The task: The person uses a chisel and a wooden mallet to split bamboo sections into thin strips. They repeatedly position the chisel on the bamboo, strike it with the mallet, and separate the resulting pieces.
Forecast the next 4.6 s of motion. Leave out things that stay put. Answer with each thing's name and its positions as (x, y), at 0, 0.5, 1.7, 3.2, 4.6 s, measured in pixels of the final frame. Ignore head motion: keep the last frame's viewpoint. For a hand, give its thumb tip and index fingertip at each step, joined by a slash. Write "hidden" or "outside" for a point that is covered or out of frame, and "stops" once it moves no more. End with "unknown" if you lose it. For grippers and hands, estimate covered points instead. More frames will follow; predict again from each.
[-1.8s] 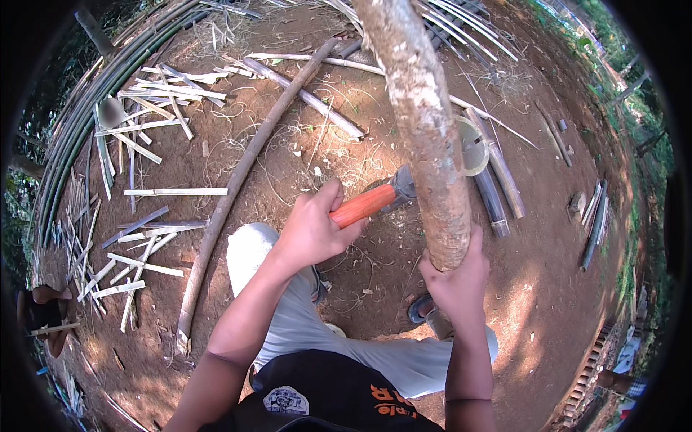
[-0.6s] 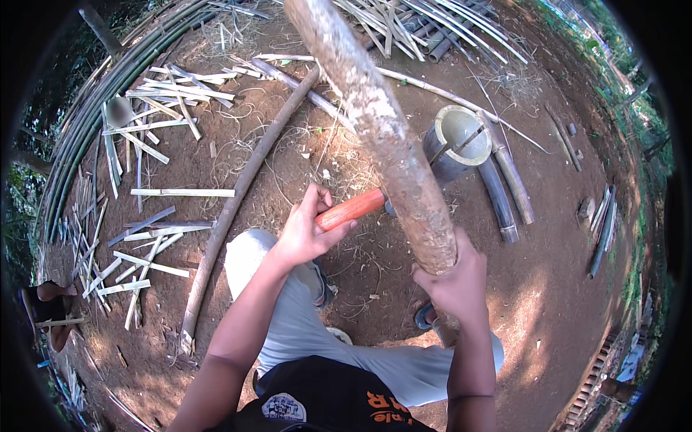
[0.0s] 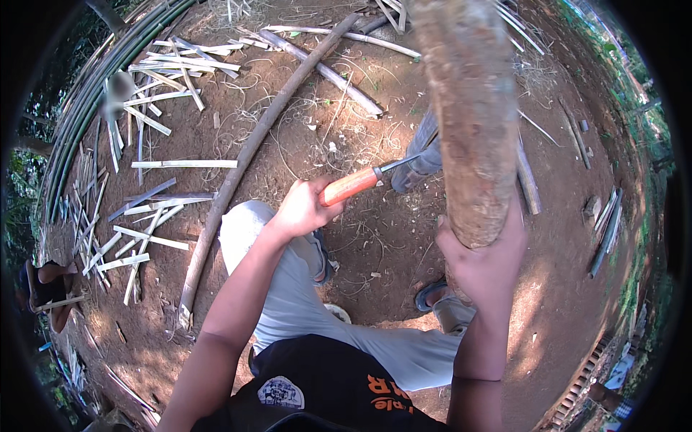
machete with orange handle: (381, 171) (391, 174) (413, 147) (413, 168) (412, 166)
wooden log mallet: (474, 135) (415, 153) (548, 157) (566, 163) (482, 197)
thick gray bamboo section: (424, 157) (424, 157) (452, 133) (471, 139) (473, 131)
left hand: (341, 206)/(336, 195) (362, 207)/(350, 199) (370, 165)/(366, 159) (385, 187)/(380, 181) (389, 180)/(379, 178)
right hand: (443, 224)/(474, 188) (419, 242)/(438, 220) (512, 230)/(534, 208) (512, 230)/(534, 216) (469, 238)/(489, 224)

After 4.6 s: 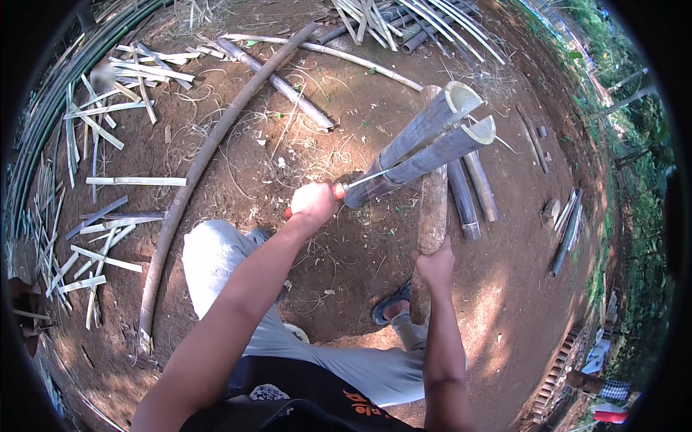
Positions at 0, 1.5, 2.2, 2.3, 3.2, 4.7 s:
machete with orange handle: (359, 183) (341, 192) (340, 192) (341, 192) (337, 200) hidden
wooden log mallet: (432, 211) (527, 232) (529, 198) (473, 188) (394, 239) (378, 254)
thick gray bamboo section: (422, 149) (409, 148) (409, 146) (411, 146) (391, 156) (387, 171)
left hand: (335, 198)/(325, 195) (317, 208)/(311, 209) (316, 210)/(311, 209) (320, 208)/(315, 204) (321, 206)/(320, 206) (467, 111)/(422, 124)
right hand: (420, 253)/(441, 237) (450, 245)/(478, 244) (440, 232)/(471, 225) (413, 248)/(437, 237) (375, 265)/(391, 258) (425, 196)/(432, 178)

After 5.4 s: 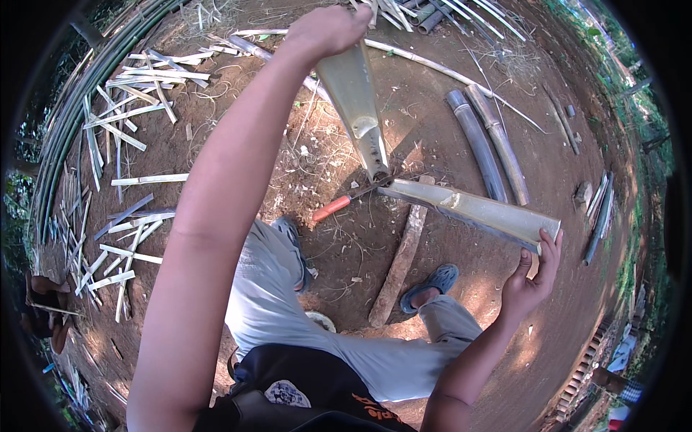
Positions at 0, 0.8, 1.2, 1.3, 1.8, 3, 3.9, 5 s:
machete with orange handle: (357, 195) (357, 195) (357, 195) (365, 193) (366, 194) (399, 37) (394, 18) (491, 95)
thick gray bamboo section: (355, 103) (308, 120) (318, 108) (330, 105) (334, 105) (400, 115) (401, 108) (408, 125)
split bamboo half: (470, 211) (450, 236) stops
left hand: (368, 15)/(346, 31) (300, 42)/(284, 71) (317, 36)/(304, 65) (336, 31)/(324, 60) (319, 78)/(319, 49) (410, 83)/(407, 76) (398, 78)/(396, 71) (372, 216)/(359, 200)
right hand: (529, 247)/(539, 239) (515, 290)/(508, 293) (352, 236)/(350, 247) (336, 226)/(345, 238) (363, 233)/(364, 234) (341, 239)/(363, 226) (337, 230)/(356, 214) (324, 226)/(346, 211)

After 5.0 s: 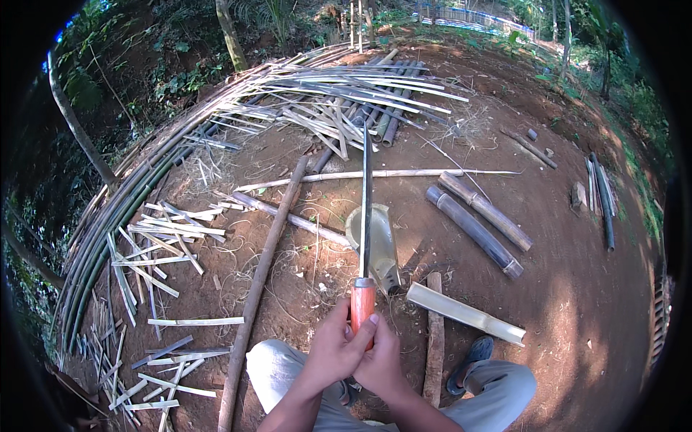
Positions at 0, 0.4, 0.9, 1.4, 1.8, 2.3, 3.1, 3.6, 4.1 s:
machete with orange handle: (365, 238) (347, 239) (349, 242) (376, 225) (403, 229) (414, 233) (400, 216) (418, 222) (426, 229)
wooden log mallet: (435, 340) (435, 340) (435, 340) (435, 340) (435, 340) (435, 338) (471, 294) (630, 187) (579, 125)
thick gray bamboo section: (377, 243) (377, 243) (358, 258) (383, 244) (405, 241) (413, 238) (404, 221) (414, 224) (423, 223)
left hand: (373, 318)/(362, 311) (352, 317)/(349, 316) (350, 314)/(342, 317) (363, 292)/(351, 290) (383, 299)/(370, 295) (389, 301)/(375, 291) (375, 282)/(359, 282) (383, 289)/(365, 285) (395, 290)/(376, 285)
right hand: (342, 335)/(355, 322) (399, 288)/(414, 255) (361, 234)/(376, 234) (389, 223)/(401, 221) (434, 257)/(446, 245) (422, 369)/(446, 362) (464, 356)/(467, 333) (574, 237)/(596, 204) (570, 262)/(595, 208)

